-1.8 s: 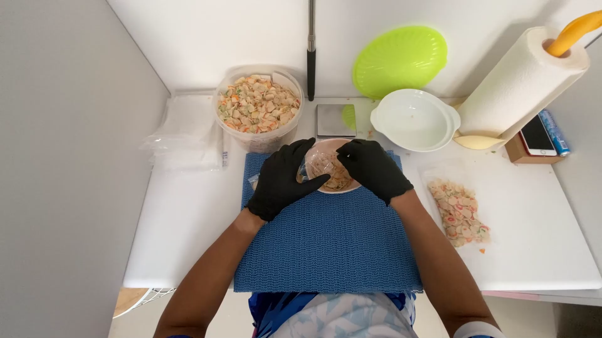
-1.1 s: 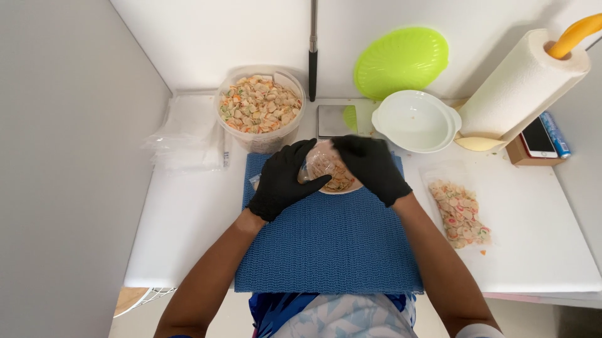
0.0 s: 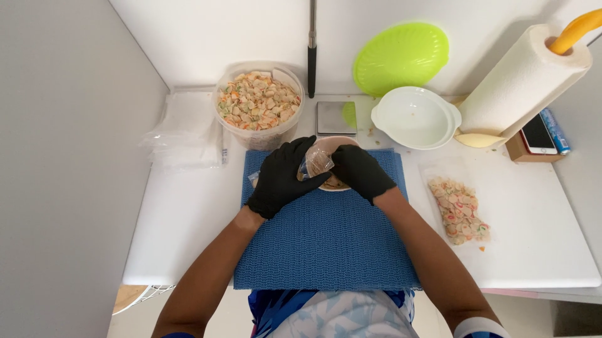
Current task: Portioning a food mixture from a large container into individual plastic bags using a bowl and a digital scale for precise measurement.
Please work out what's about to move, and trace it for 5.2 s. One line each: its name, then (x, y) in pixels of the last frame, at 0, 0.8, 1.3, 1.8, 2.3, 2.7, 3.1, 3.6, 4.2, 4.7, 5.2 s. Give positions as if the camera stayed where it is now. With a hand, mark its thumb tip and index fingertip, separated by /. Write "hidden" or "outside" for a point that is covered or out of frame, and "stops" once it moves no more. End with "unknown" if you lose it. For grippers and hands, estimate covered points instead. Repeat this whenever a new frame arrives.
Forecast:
right hand: (327, 165)/(327, 155) (344, 139)/(345, 134) (335, 141)/(329, 135) (334, 156)/(337, 144) (333, 164)/(329, 157) (337, 144)/(337, 140) (335, 141)/(334, 134) (336, 159)/(332, 159) (323, 165)/(323, 156) (326, 160)/(325, 151) (331, 164)/(332, 159)

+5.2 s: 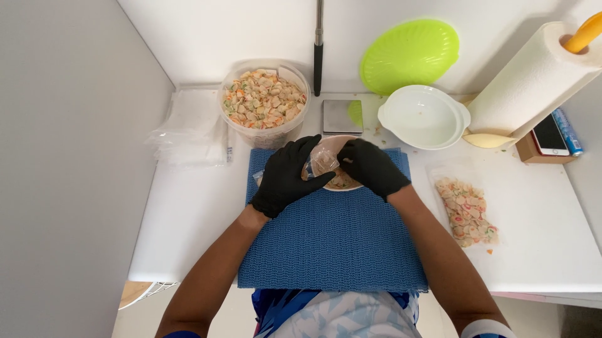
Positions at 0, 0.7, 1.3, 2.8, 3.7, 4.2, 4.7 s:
right hand: (337, 164)/(338, 158) (329, 166)/(332, 157) (335, 168)/(336, 159) (345, 144)/(346, 137) (339, 155)/(337, 149) (346, 150)/(343, 143) (341, 158)/(342, 153)

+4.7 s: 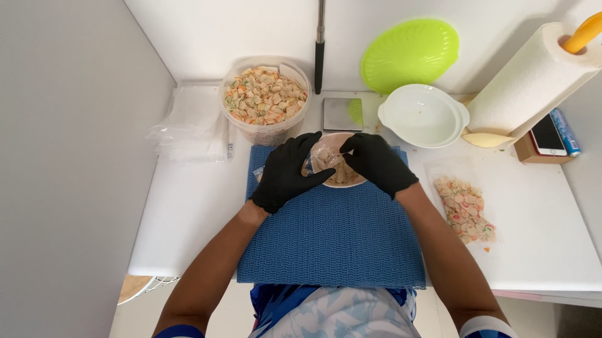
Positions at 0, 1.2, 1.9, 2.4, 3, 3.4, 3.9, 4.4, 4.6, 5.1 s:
right hand: (341, 155)/(342, 150) (343, 144)/(343, 143) (331, 163)/(334, 155) (332, 150)/(332, 147) (335, 164)/(339, 160) (347, 144)/(343, 136) (337, 156)/(338, 156) (332, 148)/(334, 142) (338, 135)/(344, 130) (332, 164)/(333, 158)

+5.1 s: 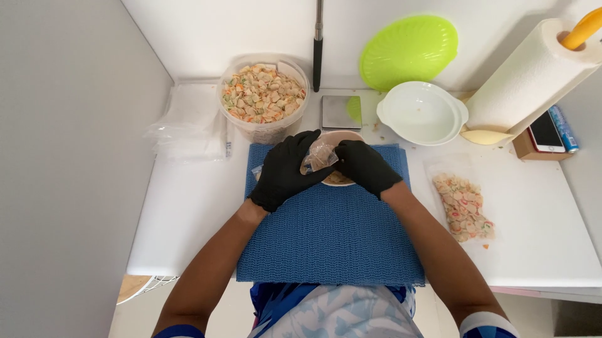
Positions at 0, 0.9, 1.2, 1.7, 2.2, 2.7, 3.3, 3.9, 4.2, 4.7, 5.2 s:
right hand: (331, 162)/(332, 156) (335, 159)/(336, 155) (337, 139)/(332, 131) (336, 160)/(335, 158) (335, 137)/(337, 130) (334, 160)/(335, 156) (342, 144)/(338, 138) (337, 132)/(339, 125) (340, 148)/(338, 141) (331, 163)/(337, 147) (339, 145)/(340, 140)

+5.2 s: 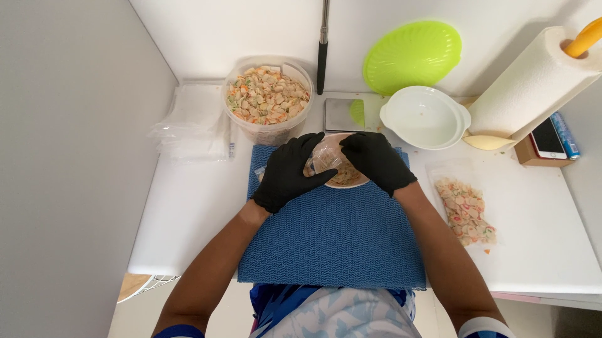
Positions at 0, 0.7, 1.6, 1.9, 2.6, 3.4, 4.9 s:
right hand: (343, 147)/(343, 142) (335, 133)/(339, 131) (339, 159)/(341, 155) (345, 148)/(349, 142) (331, 142)/(335, 142) (335, 164)/(336, 155) (343, 148)/(347, 146)

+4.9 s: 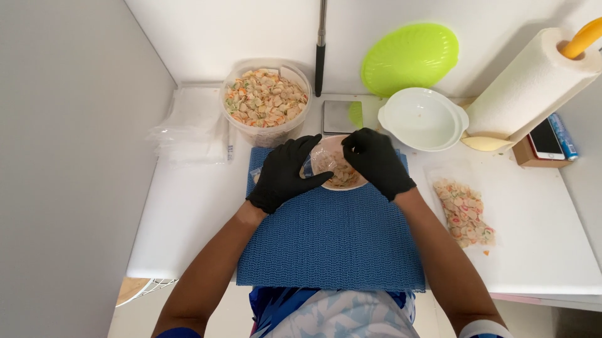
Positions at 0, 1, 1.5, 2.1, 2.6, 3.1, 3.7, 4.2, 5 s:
right hand: (340, 149)/(344, 147) (335, 162)/(336, 161) (341, 145)/(342, 144) (345, 136)/(346, 129) (329, 166)/(331, 156) (340, 146)/(346, 139) (336, 162)/(336, 157) (342, 157)/(339, 150) (342, 142)/(349, 139)

